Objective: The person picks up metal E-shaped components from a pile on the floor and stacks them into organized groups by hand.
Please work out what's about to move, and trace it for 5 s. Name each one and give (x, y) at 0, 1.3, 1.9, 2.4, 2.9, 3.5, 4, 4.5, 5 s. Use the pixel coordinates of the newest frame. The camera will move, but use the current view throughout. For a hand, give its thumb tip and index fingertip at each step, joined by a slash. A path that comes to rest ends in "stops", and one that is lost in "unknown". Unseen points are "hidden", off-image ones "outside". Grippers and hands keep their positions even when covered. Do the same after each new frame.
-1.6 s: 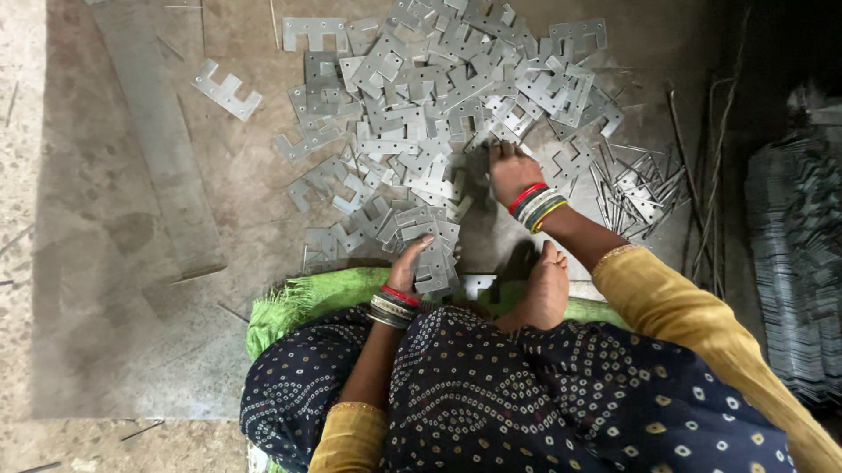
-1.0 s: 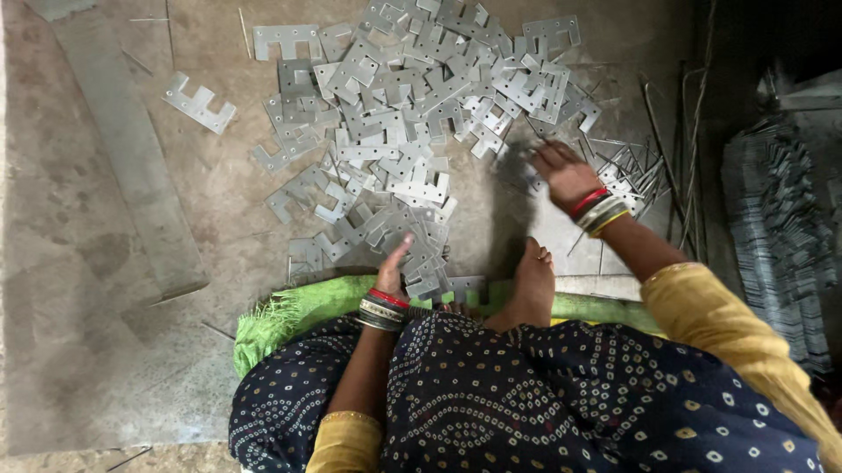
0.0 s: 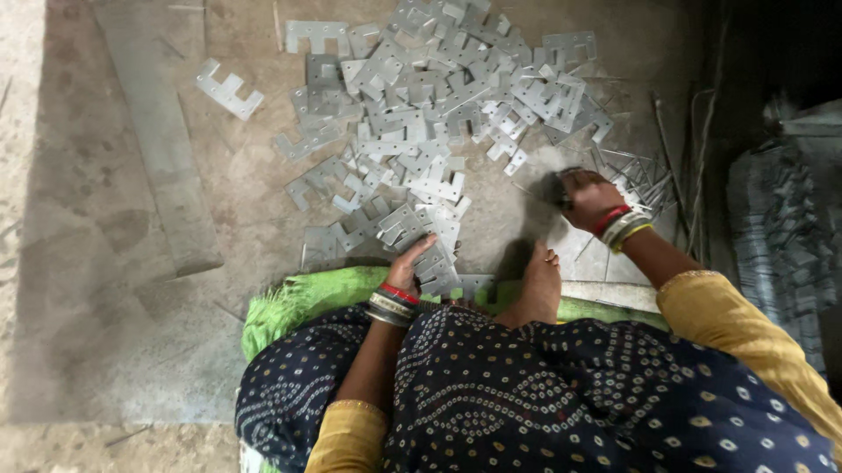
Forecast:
stack of E-shaped metal plates: (434, 260) (395, 266) (402, 270) (382, 269) (377, 268) (387, 266) (388, 263) (381, 268) (380, 266)
E-shaped metal plate: hidden (453, 195) (472, 204) (457, 202) (465, 211) stops
left hand: (426, 240)/(436, 234) (374, 243)/(388, 236) (377, 247)/(392, 240) (363, 249)/(371, 240) (357, 246)/(368, 240) (371, 244)/(386, 240) (369, 249)/(379, 238) (360, 252)/(380, 239) (357, 249)/(371, 240)
right hand: (569, 203)/(568, 181) (468, 218)/(469, 184) (446, 254)/(429, 230) (487, 220)/(468, 205) (473, 242)/(451, 231) (481, 241)/(474, 229) (433, 263)/(424, 237) (441, 253)/(431, 229) (466, 251)/(440, 246)

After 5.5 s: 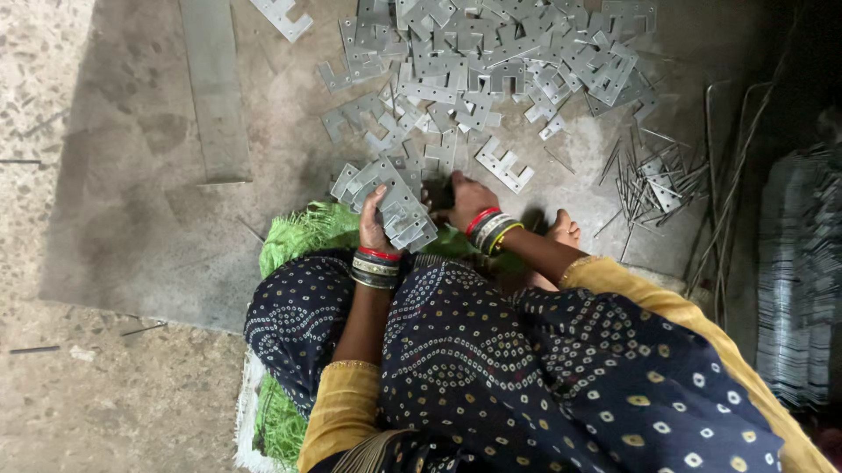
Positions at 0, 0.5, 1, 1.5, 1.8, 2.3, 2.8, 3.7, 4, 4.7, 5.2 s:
stack of E-shaped metal plates: (400, 210) (412, 205) (411, 207) (419, 207) (413, 208) (413, 206) (408, 208) (399, 216) (336, 219) (323, 216) (331, 215)
left hand: (380, 186)/(403, 179) (381, 188)/(404, 179) (379, 185)/(398, 180) (389, 186)/(414, 182) (405, 191)/(425, 188) (394, 189)/(411, 181) (398, 191)/(410, 183) (374, 206)/(392, 194) (326, 208)/(335, 196) (290, 208)/(317, 192) (303, 208)/(324, 193)
right hand: (440, 213)/(453, 186) (448, 197)/(453, 172) (510, 181)/(520, 154) (491, 168)/(464, 145) (468, 202)/(474, 171) (463, 168)/(466, 148) (503, 181)/(509, 158) (448, 172)/(460, 142) (418, 186)/(404, 164) (398, 201)/(392, 198) (431, 170)/(430, 158)

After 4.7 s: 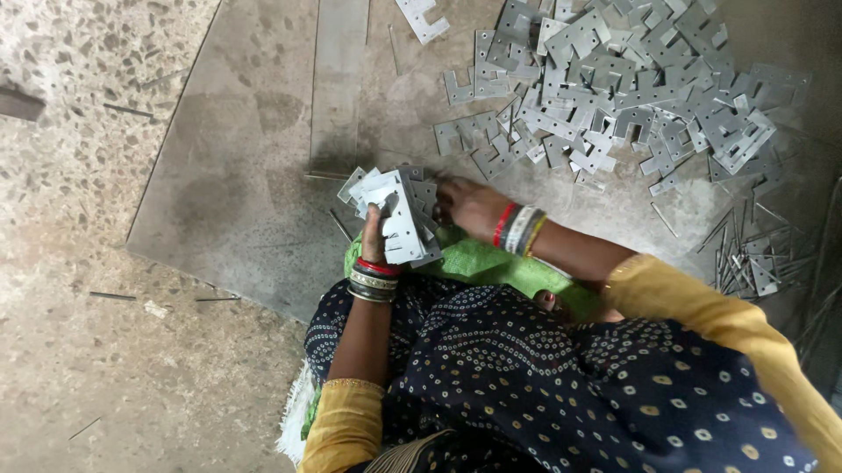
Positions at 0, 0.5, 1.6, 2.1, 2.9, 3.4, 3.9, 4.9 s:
stack of E-shaped metal plates: (397, 218) (406, 219) (424, 213) (424, 209) (402, 209) (394, 211) (405, 209) (421, 204)
left hand: (370, 206)/(396, 194) (382, 207)/(402, 197) (408, 205)/(424, 201) (412, 202)/(426, 197) (392, 196)/(408, 190) (378, 203)/(393, 188) (393, 202)/(408, 195) (418, 198)/(433, 190)
right hand: (472, 217)/(466, 213) (512, 192)/(512, 181) (530, 125)/(525, 101) (512, 134)/(508, 113) (462, 154)/(452, 142) (495, 181)/(476, 156) (494, 121)/(481, 105) (470, 139)/(461, 118)

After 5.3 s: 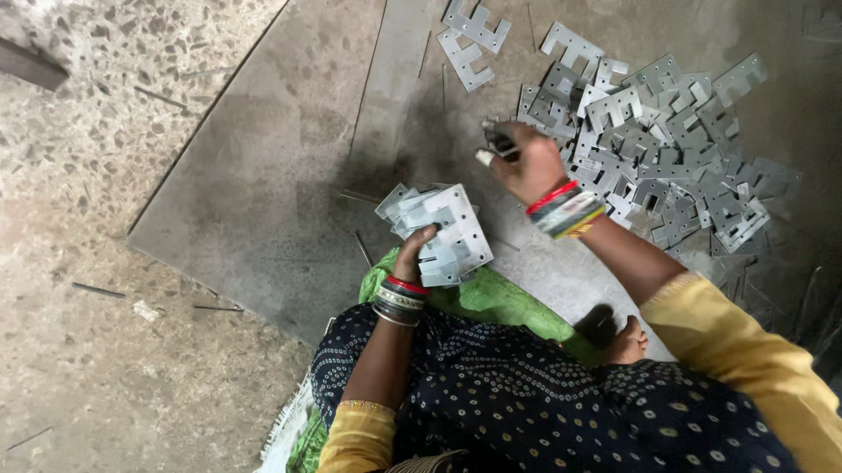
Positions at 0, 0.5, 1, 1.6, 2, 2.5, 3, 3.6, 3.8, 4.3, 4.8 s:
stack of E-shaped metal plates: (443, 234) (429, 233) (421, 238) (403, 221) (372, 223) (368, 225) (306, 246) (343, 181) (388, 163) (408, 180) (390, 181)
long flat metal strip: (395, 74) (395, 74) (395, 74) (395, 74) (395, 74) (395, 74) (389, 47) (382, 99) stops
left hand: (427, 232)/(442, 221) (409, 232)/(422, 214) (410, 236)/(425, 224) (391, 219)/(403, 200) (353, 222)/(365, 198) (348, 224)/(358, 201) (285, 246)/(293, 223) (351, 183)/(344, 155) (400, 181)/(395, 130) (419, 211)/(409, 163) (347, 144)/(358, 136)
right hand: (488, 159)/(495, 133) (519, 187)/(500, 165) (445, 42)/outside (521, 240)/(493, 213) (418, 172)/(433, 125) (411, 207)/(395, 187) (353, 210)/(344, 178) (399, 188)/(401, 139) (418, 190)/(451, 128) (420, 210)/(435, 141) (411, 210)/(420, 149)

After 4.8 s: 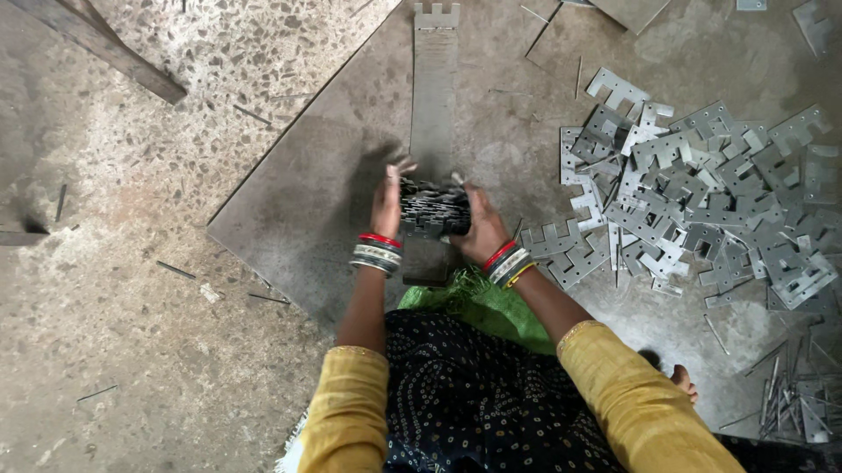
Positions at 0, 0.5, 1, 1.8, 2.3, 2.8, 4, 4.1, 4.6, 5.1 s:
stack of E-shaped metal plates: (434, 209) (436, 210) (435, 209) (431, 213) (434, 211) (435, 200) (435, 176) (438, 164) (435, 170) (478, 53)
long flat metal strip: (433, 137) (433, 137) (433, 137) (433, 137) (433, 137) (433, 137) (443, 121) (451, 112) (459, 125) (450, 124)
left hand: (399, 173)/(410, 166) (431, 191)/(418, 166) (429, 192)/(420, 183) (415, 142)/(421, 151) (372, 183)/(406, 173) (381, 178)/(407, 154) (431, 254)/(390, 237) (430, 241)/(389, 228) (405, 251)/(382, 232) (401, 263)/(386, 249)
right hand: (452, 237)/(465, 181) (443, 242)/(474, 172) (449, 238)/(464, 176) (447, 239)/(460, 186) (447, 234)/(470, 173) (435, 236)/(464, 165) (443, 209)/(456, 156) (444, 196)/(461, 143) (443, 204)/(460, 152) (476, 97)/(512, 41)

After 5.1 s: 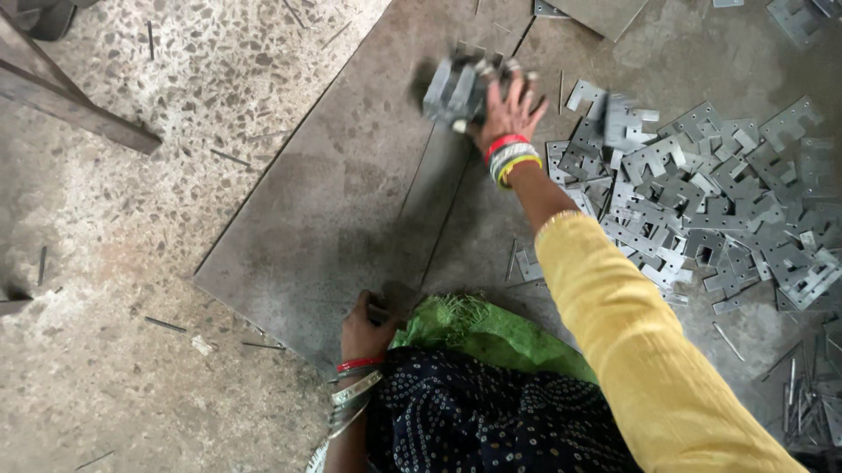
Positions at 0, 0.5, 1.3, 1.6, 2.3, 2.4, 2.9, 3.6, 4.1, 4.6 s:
stack of E-shaped metal plates: (455, 91) (476, 86) stops
long flat metal strip: (434, 168) (433, 186) (436, 200) stops
small bunch of E-shaped metal plates: hidden hidden hidden hidden hidden hidden hidden (600, 299) (609, 306) (586, 314)
left hand: (397, 317)/(380, 303) (388, 292)/(361, 284) (471, 291)/(465, 288) (462, 287)/(455, 285) (530, 286)/(527, 264) (537, 279)/(537, 250) (551, 271)/(540, 251) (597, 260)/(596, 269) (594, 258)/(604, 264) (578, 285)/(595, 291)
right hand: (458, 132)/(490, 72) (662, 159)/(678, 90) (578, 156)/(588, 107) (584, 200)/(599, 156) (711, 269)/(725, 240) (724, 283)/(736, 255) (703, 255)/(672, 226) (703, 311)/(717, 271) (696, 305)/(690, 279) (700, 246)/(688, 223)

